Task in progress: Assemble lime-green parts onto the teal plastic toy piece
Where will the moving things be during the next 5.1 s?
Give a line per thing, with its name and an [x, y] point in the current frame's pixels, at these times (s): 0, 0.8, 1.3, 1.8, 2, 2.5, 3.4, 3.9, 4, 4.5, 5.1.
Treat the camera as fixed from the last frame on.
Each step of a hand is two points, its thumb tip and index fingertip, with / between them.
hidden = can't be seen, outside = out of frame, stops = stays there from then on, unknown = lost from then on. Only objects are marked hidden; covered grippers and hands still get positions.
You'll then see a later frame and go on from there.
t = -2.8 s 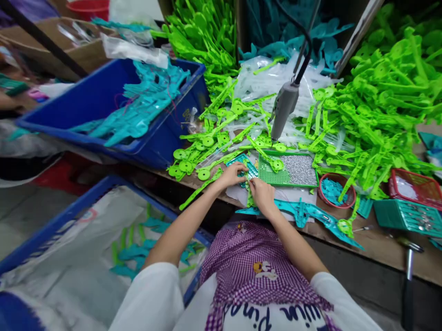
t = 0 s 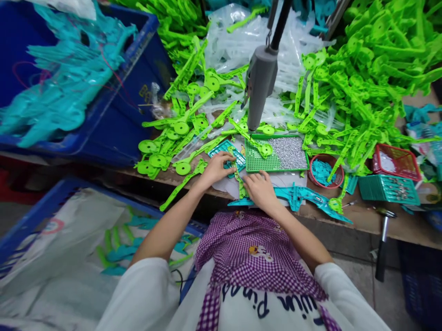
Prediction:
left hand: [237, 170]/[237, 163] [236, 170]/[238, 163] [237, 170]/[238, 163] [239, 175]/[240, 164] [240, 176]/[240, 169] [241, 177]/[239, 170] [239, 176]/[238, 168] [240, 182]/[238, 170] stops
right hand: [246, 185]/[243, 182] [255, 189]/[254, 193] [241, 183]/[237, 180] [246, 184]/[237, 178] [247, 184]/[237, 179] [247, 179]/[243, 176] [246, 182]/[247, 184] [248, 184]/[249, 187] [250, 186]/[249, 190] [254, 194]/[251, 194] [257, 193]/[253, 193]

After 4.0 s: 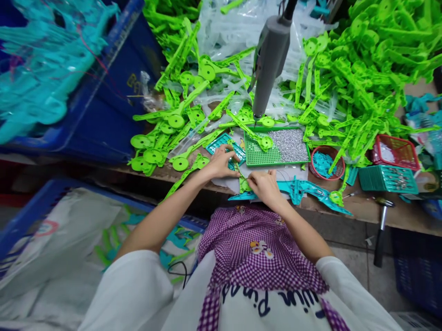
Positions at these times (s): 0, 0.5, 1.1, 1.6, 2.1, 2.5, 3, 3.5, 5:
lime-green arm base with disc end: [240, 177] [240, 176] [241, 176] [240, 176] [240, 177] [239, 175] [237, 165] stops
left hand: [238, 176]/[236, 163] [238, 176]/[236, 164] [239, 176]/[236, 164] [239, 176]/[236, 164] [237, 175]/[236, 164] [237, 175]/[236, 164] [243, 184]/[253, 181] [242, 188]/[252, 186] [256, 184]/[252, 188]
right hand: [250, 179]/[249, 183] [254, 188]/[250, 188] [257, 186]/[253, 187] [258, 189]/[256, 191] [265, 188]/[262, 190] [263, 191]/[256, 189] [262, 191]/[257, 191] [265, 190]/[262, 190] [264, 182]/[267, 186]

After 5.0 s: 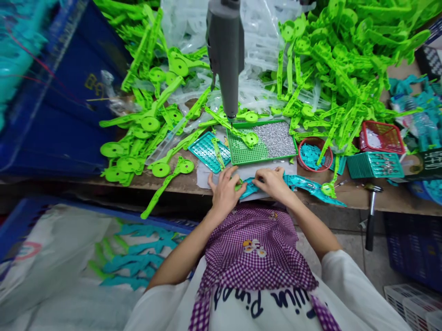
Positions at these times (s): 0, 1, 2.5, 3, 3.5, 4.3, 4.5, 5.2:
long teal plastic toy body: [287, 184] [287, 183] [291, 185] [290, 185] [296, 184] [286, 187] stops
translucent white plastic strip: [164, 145] [164, 145] [164, 145] [164, 145] [164, 145] [164, 145] [166, 131] [245, 124]
left hand: [244, 183]/[240, 187] [244, 182]/[240, 186] [243, 185]/[258, 183] [241, 184]/[257, 183] [226, 180]/[229, 174] [175, 156]/[178, 154] [165, 144]/[163, 137] [256, 155]/[256, 143]
right hand: [253, 180]/[256, 183] [262, 179]/[263, 182] [277, 179]/[279, 184] [285, 177]/[285, 179] [255, 149]/[247, 151] [253, 198]/[250, 199] [257, 203]/[253, 204] [266, 159]/[265, 160]

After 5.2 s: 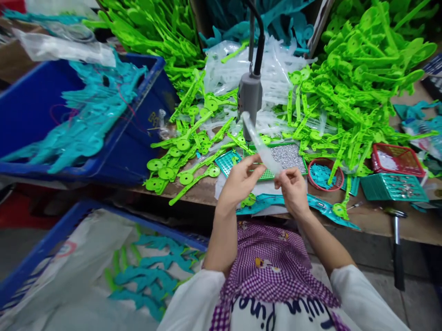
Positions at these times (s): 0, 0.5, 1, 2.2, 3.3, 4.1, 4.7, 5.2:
lime-green arm base with disc end: [247, 197] [247, 197] [239, 185] [242, 186] [242, 186] [237, 185] stops
translucent white plastic strip: [261, 147] [212, 178] [218, 184] [235, 184] [239, 181] [230, 185] stops
lime-green arm cover with disc end: [193, 183] [193, 183] [193, 183] [193, 183] [193, 183] [190, 182] [189, 199] [234, 193]
left hand: [269, 171]/[269, 162] [219, 186]/[211, 179] [225, 191]/[217, 185] [241, 189]/[232, 177] [232, 176]/[239, 177] [186, 198]/[179, 191] [167, 217]/[173, 211] [233, 163]/[226, 153]
right hand: [277, 175]/[277, 177] [254, 193]/[251, 188] [242, 193]/[243, 192] [247, 193]/[244, 193] [246, 194]/[242, 194] [255, 201]/[251, 201] [236, 209]/[230, 192] [257, 203]/[258, 193]

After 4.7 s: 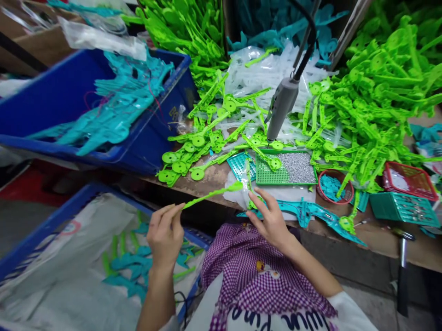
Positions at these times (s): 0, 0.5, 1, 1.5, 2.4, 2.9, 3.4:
lime-green arm cover with disc end: [213, 194] [256, 193] [249, 186] stops
left hand: [180, 209]/[185, 203] [247, 163]/[240, 152] [249, 165]/[244, 157] [250, 166]/[251, 163] [248, 167]/[250, 163] [248, 167]/[249, 164] [247, 171]/[247, 165]
right hand: [246, 208]/[243, 192] [267, 205]/[268, 195] [252, 207]/[254, 195] [253, 205]/[255, 195] [253, 207]/[251, 194] [254, 209]/[249, 200] [266, 117]/[265, 109]

